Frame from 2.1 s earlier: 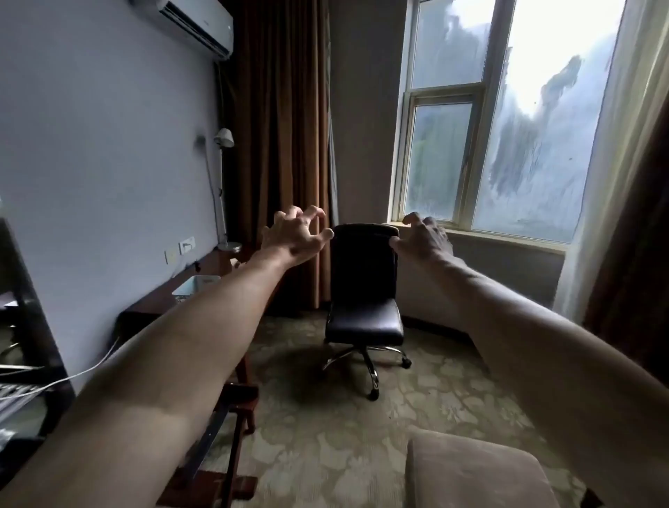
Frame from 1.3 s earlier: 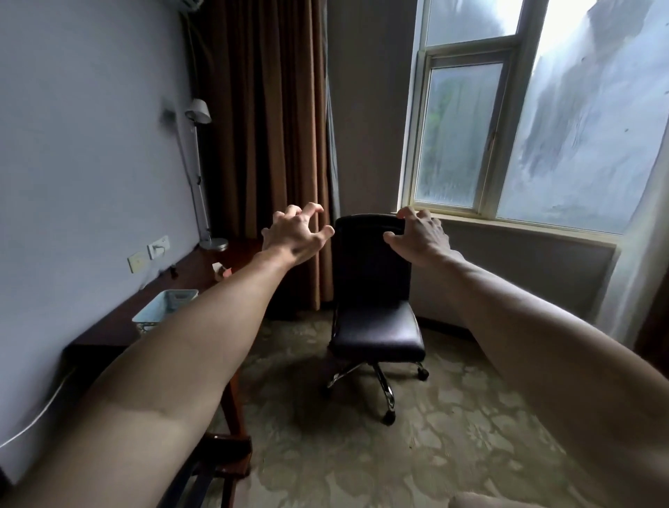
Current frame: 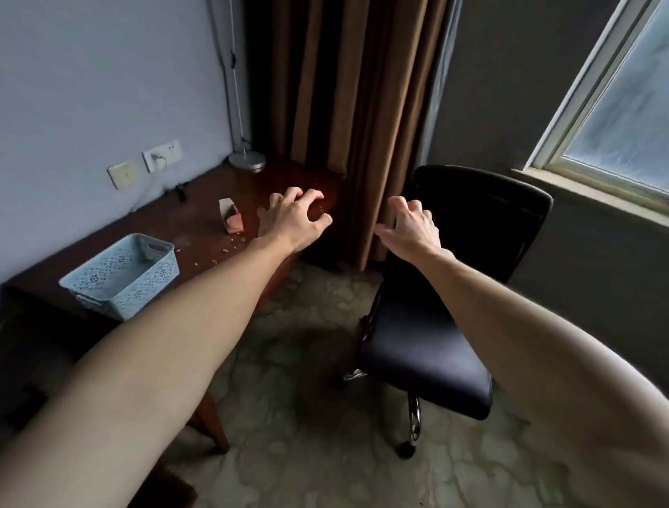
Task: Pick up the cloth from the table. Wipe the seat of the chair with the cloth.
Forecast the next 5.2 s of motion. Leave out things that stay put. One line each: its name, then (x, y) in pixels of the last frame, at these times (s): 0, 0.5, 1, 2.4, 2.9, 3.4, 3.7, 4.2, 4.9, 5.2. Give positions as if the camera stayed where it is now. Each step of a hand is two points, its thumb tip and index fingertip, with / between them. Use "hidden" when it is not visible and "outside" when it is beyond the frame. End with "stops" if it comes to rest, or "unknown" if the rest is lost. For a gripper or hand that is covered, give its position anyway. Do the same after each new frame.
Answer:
pinkish-brown cloth: hidden (202, 291) (202, 291) (177, 306) (185, 300) (190, 281) (213, 257) (312, 251) (432, 287) (429, 289)
left hand: (327, 215)/(320, 196) (283, 239)/(268, 226) (189, 276)/(170, 266) (169, 308)/(156, 302) (169, 303)/(164, 305) (174, 285)/(170, 288) (200, 260)/(196, 263) (299, 250)/(295, 253) (416, 281)/(408, 283) (417, 283)/(409, 285)
right hand: (378, 226)/(392, 201) (332, 228)/(335, 208) (247, 251)/(250, 234) (188, 300)/(177, 291) (188, 288)/(197, 284) (204, 272)/(205, 273) (225, 253)/(229, 254) (324, 248)/(327, 251) (444, 282)/(445, 287) (443, 286)/(444, 293)

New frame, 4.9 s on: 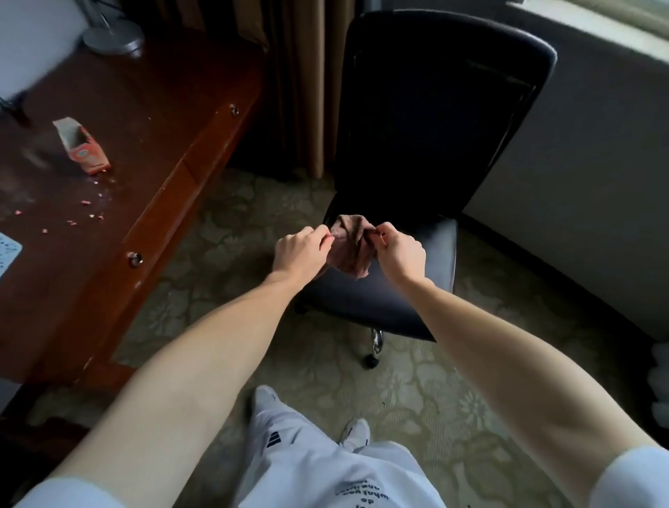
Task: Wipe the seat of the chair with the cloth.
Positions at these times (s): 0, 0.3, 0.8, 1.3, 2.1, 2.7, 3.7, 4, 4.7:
pinkish-brown cloth: (351, 245) (356, 239) (364, 279) (404, 296) (413, 292) (430, 296) (420, 312) (431, 293) (413, 320)
black swivel chair: (402, 215) (402, 215) (402, 215) (402, 215) (385, 242) (390, 240) (393, 246) (394, 242) (391, 256)
left hand: (331, 234)/(324, 235) (340, 230)/(333, 231) (355, 270)/(350, 271) (400, 284)/(395, 282) (402, 279)/(403, 267) (423, 275)/(428, 262) (426, 281)/(429, 267) (424, 284)/(427, 269) (416, 290)/(423, 276)
right hand: (373, 230)/(378, 234) (377, 230)/(380, 237) (377, 277)/(379, 285) (421, 290)/(425, 295) (421, 287)/(433, 275) (425, 289)/(435, 276) (422, 303)/(432, 290) (434, 288)/(446, 278) (413, 315)/(426, 302)

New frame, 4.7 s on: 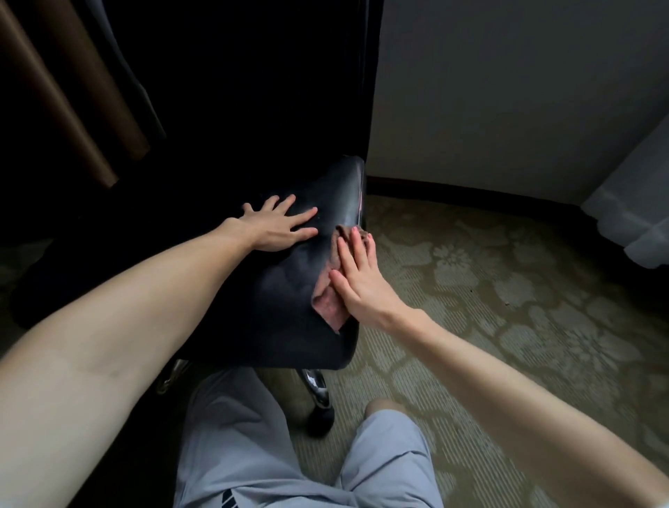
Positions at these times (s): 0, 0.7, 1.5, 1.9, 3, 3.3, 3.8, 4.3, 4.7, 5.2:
pinkish-brown cloth: (337, 280) (333, 257) (330, 218) (334, 238) (342, 222) (344, 230) (341, 202) (329, 169) (334, 187) (328, 182)
black swivel chair: (240, 194) (238, 179) (241, 166) (247, 147) (238, 154) (238, 151) (233, 137) (225, 138) (224, 133) (226, 125)
left hand: (315, 231)/(314, 208) (302, 232)/(304, 192) (298, 221)/(299, 201) (319, 211)/(327, 178) (321, 206)/(323, 172) (321, 207)/(324, 173) (305, 185)/(306, 157) (305, 186)/(304, 158) (292, 178)/(292, 151) (281, 176)/(281, 149)
right hand: (331, 270)/(341, 238) (328, 244)/(333, 218) (332, 203)/(339, 185) (336, 223)/(349, 204) (346, 210)/(354, 190) (341, 213)/(350, 192) (343, 190)/(349, 173) (329, 157)/(338, 144) (330, 173)/(340, 160) (315, 167)/(330, 156)

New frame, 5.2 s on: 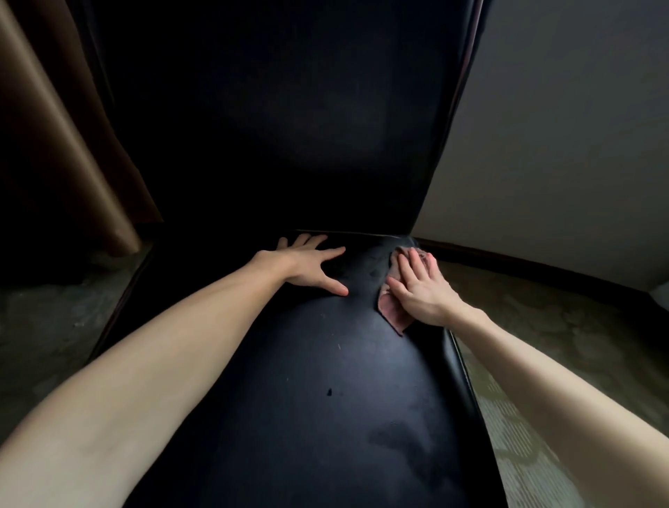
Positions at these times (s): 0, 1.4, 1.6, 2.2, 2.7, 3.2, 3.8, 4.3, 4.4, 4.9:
pinkish-brown cloth: (399, 292) (408, 288) (413, 292) (421, 294) (406, 286) (404, 284) (409, 278) (388, 269) (386, 267) (362, 264)
left hand: (347, 291)/(344, 245) (351, 295)/(348, 247) (353, 297)/(352, 249) (355, 300)/(355, 250) (344, 296)/(338, 247) (327, 294)/(322, 241) (328, 293)/(321, 241) (328, 292)/(318, 240) (327, 291)/(314, 239) (285, 287)/(277, 241)
right hand: (388, 277)/(401, 255) (397, 277)/(416, 254) (399, 279)/(413, 255) (397, 294)/(403, 261) (379, 254)/(396, 236) (392, 257)/(408, 240) (404, 259)/(408, 235) (358, 248)/(361, 228) (358, 245)/(360, 226) (336, 241)/(339, 223)

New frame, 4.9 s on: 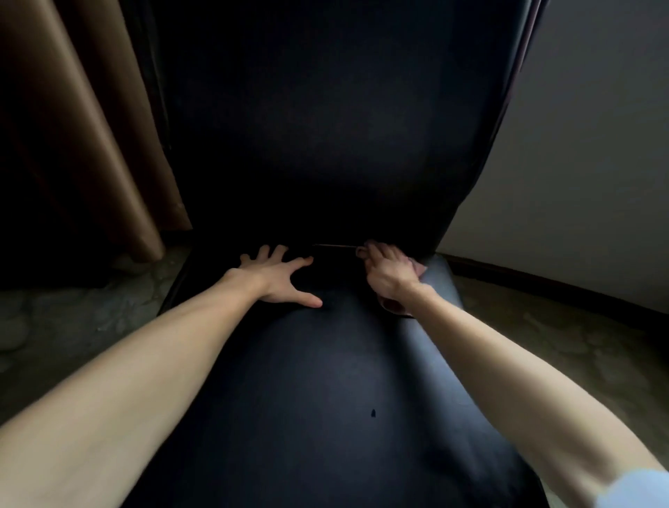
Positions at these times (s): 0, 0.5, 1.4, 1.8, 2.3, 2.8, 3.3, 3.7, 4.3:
pinkish-brown cloth: (392, 281) (428, 283) (361, 276) (371, 279) (337, 275) (373, 278) (385, 270) (376, 269) (369, 270)
left hand: (321, 303)/(310, 256) (317, 303)/(303, 257) (302, 300)/(281, 247) (289, 303)/(273, 251) (285, 306)/(268, 253) (308, 304)/(295, 248) (323, 311)/(314, 254) (350, 285)/(341, 241) (372, 272)/(370, 250)
right hand: (368, 257)/(369, 239) (415, 260)/(422, 244) (335, 255)/(333, 237) (347, 256)/(345, 237) (315, 259)/(306, 237) (355, 258)/(346, 235) (368, 260)/(358, 241) (386, 253)/(382, 231) (407, 272)/(411, 251)

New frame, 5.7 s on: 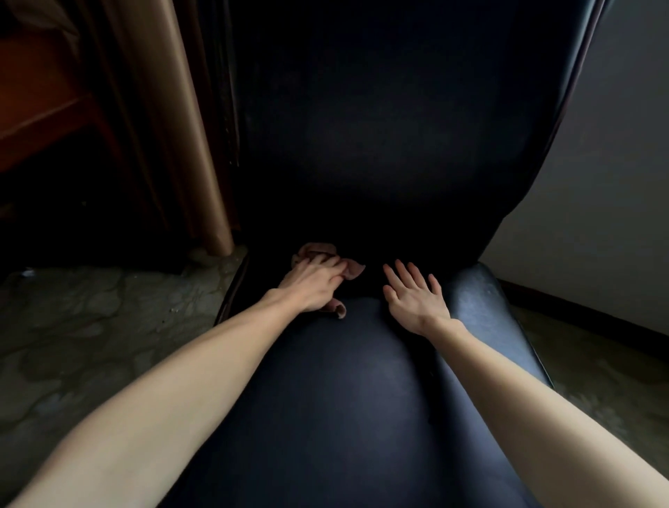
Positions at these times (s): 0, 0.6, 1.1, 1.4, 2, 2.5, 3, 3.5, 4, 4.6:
pinkish-brown cloth: (328, 272) (298, 271) (307, 275) (286, 272) (259, 290) (251, 287) (241, 314) (243, 303) (229, 340) (217, 445)
black swivel chair: (364, 267) (364, 267) (364, 267) (364, 267) (364, 267) (364, 267) (364, 267) (362, 274) (347, 282) (346, 294)
left hand: (339, 272)/(345, 256) (307, 271)/(313, 255) (310, 268)/(317, 249) (291, 264)/(298, 247) (256, 291)/(259, 267) (248, 284)/(249, 267) (238, 303)/(237, 283) (241, 301)/(242, 279) (221, 338)/(221, 311) (211, 444)/(218, 399)
right hand: (388, 285)/(387, 262) (386, 284)/(383, 262) (339, 286)/(342, 262) (341, 285)/(344, 262) (306, 301)/(309, 275) (302, 302)/(306, 275) (286, 323)/(285, 293) (283, 325)/(280, 296) (277, 375)/(275, 337) (280, 378)/(275, 341)

